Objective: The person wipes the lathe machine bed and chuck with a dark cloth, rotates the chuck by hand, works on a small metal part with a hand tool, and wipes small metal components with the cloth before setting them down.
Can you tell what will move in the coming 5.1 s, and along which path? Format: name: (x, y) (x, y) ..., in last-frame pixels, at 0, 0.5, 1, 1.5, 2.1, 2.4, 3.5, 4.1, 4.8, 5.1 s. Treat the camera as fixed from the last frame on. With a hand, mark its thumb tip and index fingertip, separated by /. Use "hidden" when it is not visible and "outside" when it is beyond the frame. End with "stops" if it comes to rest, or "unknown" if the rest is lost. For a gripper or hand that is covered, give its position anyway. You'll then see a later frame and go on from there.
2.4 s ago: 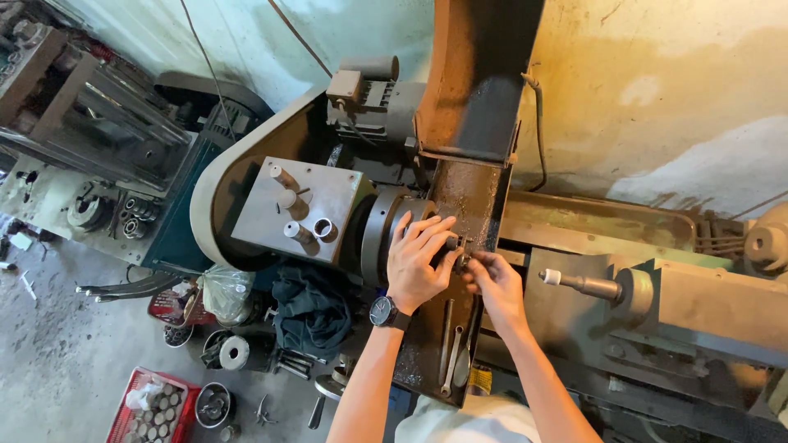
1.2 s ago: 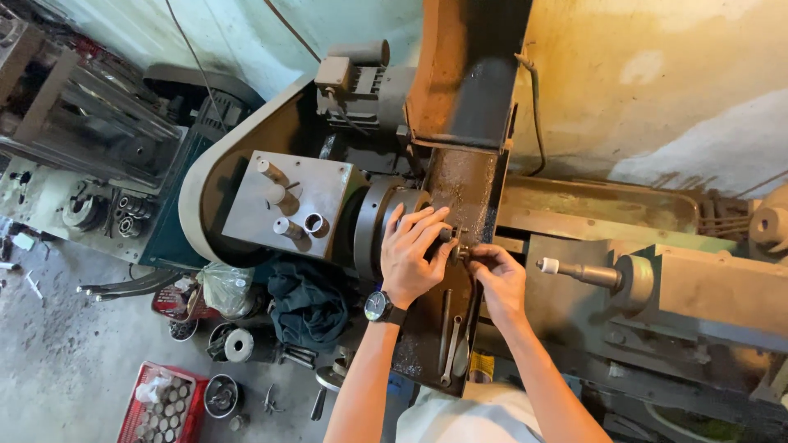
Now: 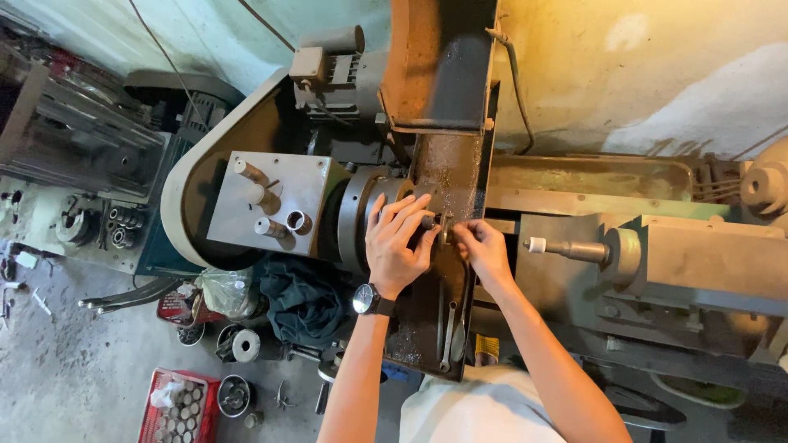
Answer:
right hand: (453, 231)/(455, 231) (450, 233)/(453, 229) (452, 232)/(454, 227) (451, 232)/(455, 226) (456, 227)/(459, 222) (452, 230)/(457, 223) (455, 215)/(457, 208) stops

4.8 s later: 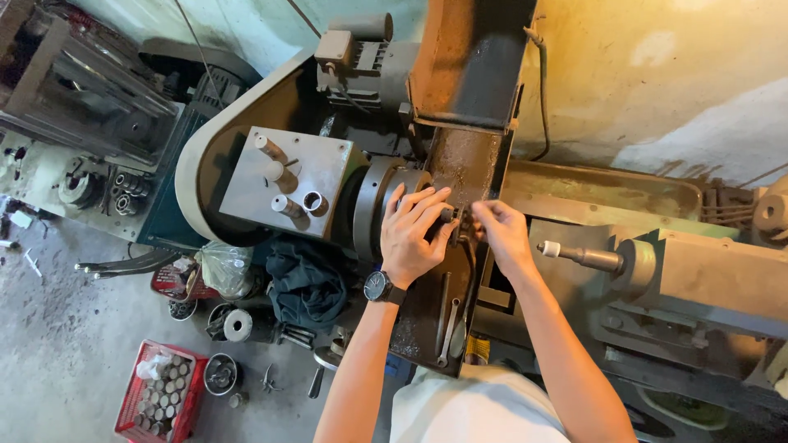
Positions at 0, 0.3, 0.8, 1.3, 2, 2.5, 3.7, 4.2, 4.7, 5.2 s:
dark cloth: (305, 281) (305, 281) (305, 281) (305, 281) (305, 281) (305, 281) (305, 281) (305, 281) (247, 357) outside
metal connecting rod: (447, 214) (446, 214) (447, 215) (448, 215) (449, 217) (507, 261) (386, 352) (324, 407) outside outside
round metal clamping disc: (461, 224) (459, 223) (460, 224) (461, 225) (487, 234) (490, 312) (438, 313) (420, 331) stops
left hand: (461, 217)/(450, 207) (460, 216)/(450, 207) (460, 217)/(450, 208) (460, 217)/(450, 207) (462, 218)/(452, 208) (512, 260)/(512, 243) (386, 368)/(388, 353) (334, 406)/(342, 396) outside/(371, 440) outside
right hand: (471, 211)/(471, 209) (471, 213)/(470, 206) (472, 212)/(471, 209) (473, 211)/(472, 209) (466, 255)/(480, 226) (467, 331)/(483, 300) (448, 313)/(441, 307) (370, 303)/(370, 283) (241, 347)/(243, 340) outside

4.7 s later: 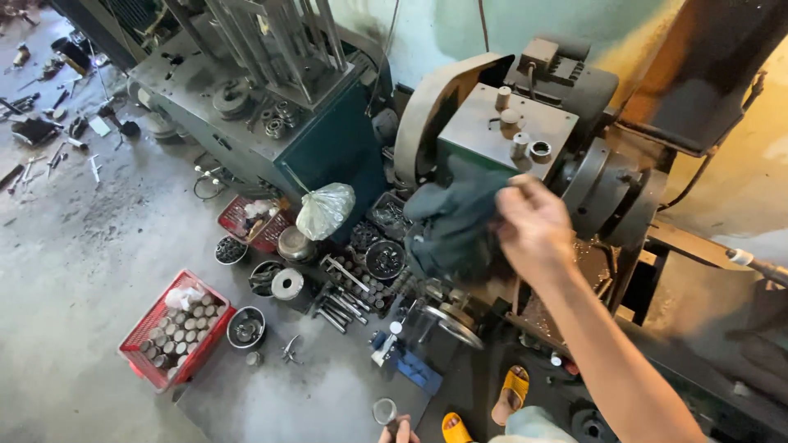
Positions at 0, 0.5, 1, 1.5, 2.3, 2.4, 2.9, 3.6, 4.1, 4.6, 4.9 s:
dark cloth: (458, 224) (417, 364) (422, 334) (439, 383) (442, 327) (435, 317) (437, 415) (413, 383) (454, 358) (434, 373) (436, 396)
metal connecting rod: (388, 418) (340, 368) (361, 344) (426, 324) (419, 363) (422, 355) (393, 345) (361, 335) (377, 371) (401, 365) (395, 340)
left hand: (402, 418)/(407, 413) (363, 368)/(369, 357) (385, 345)/(389, 335) (433, 337)/(438, 336) (414, 378)/(418, 394) (412, 372)/(417, 383) (393, 363)/(391, 369) (372, 360)/(371, 346) (381, 388)/(382, 367) (399, 393)/(396, 367) (394, 361)/(392, 338)
right hand: (501, 195)/(499, 193) (433, 308)/(436, 301) (464, 342)/(467, 340) (451, 363)/(442, 360) (433, 387)/(430, 382) (427, 383)/(425, 379) (431, 377)/(434, 371) (426, 344)/(418, 332) (464, 375)/(458, 366) (439, 381)/(434, 376) (436, 365)/(430, 363)

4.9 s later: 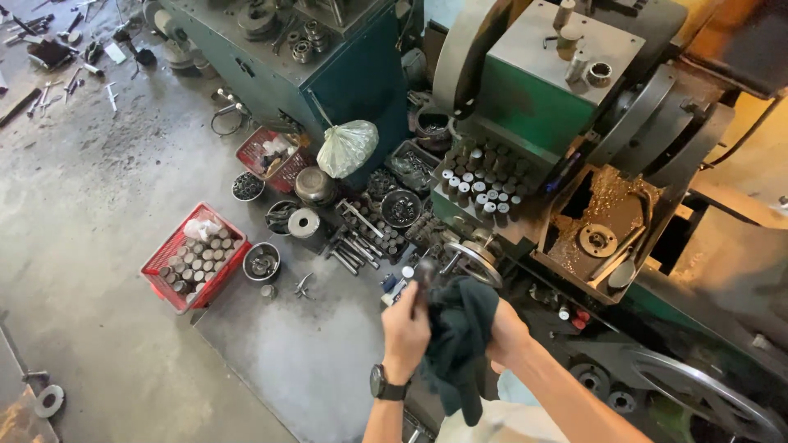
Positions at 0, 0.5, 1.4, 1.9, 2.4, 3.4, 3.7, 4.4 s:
dark cloth: (459, 338) (483, 303) (505, 324) (493, 275) (468, 351) (505, 333) (539, 225) (483, 171)
metal connecting rod: (422, 282) (432, 284) (411, 245) (470, 303) hidden hidden (409, 277) (464, 201)
left hand: (420, 302)/(420, 279) (432, 305)/(433, 291) (413, 257)/(422, 255) (468, 326)/(464, 311) (444, 328)/(429, 318) (484, 331)/(483, 310) (426, 293)/(429, 280) (479, 206)/(477, 193)
right hand: (462, 308)/(456, 307) (506, 301)/(499, 304) (507, 317)/(504, 319) (471, 305)/(471, 297) (468, 286)/(474, 270) (529, 326)/(538, 292) (554, 253)/(562, 218) (508, 204)/(503, 179)

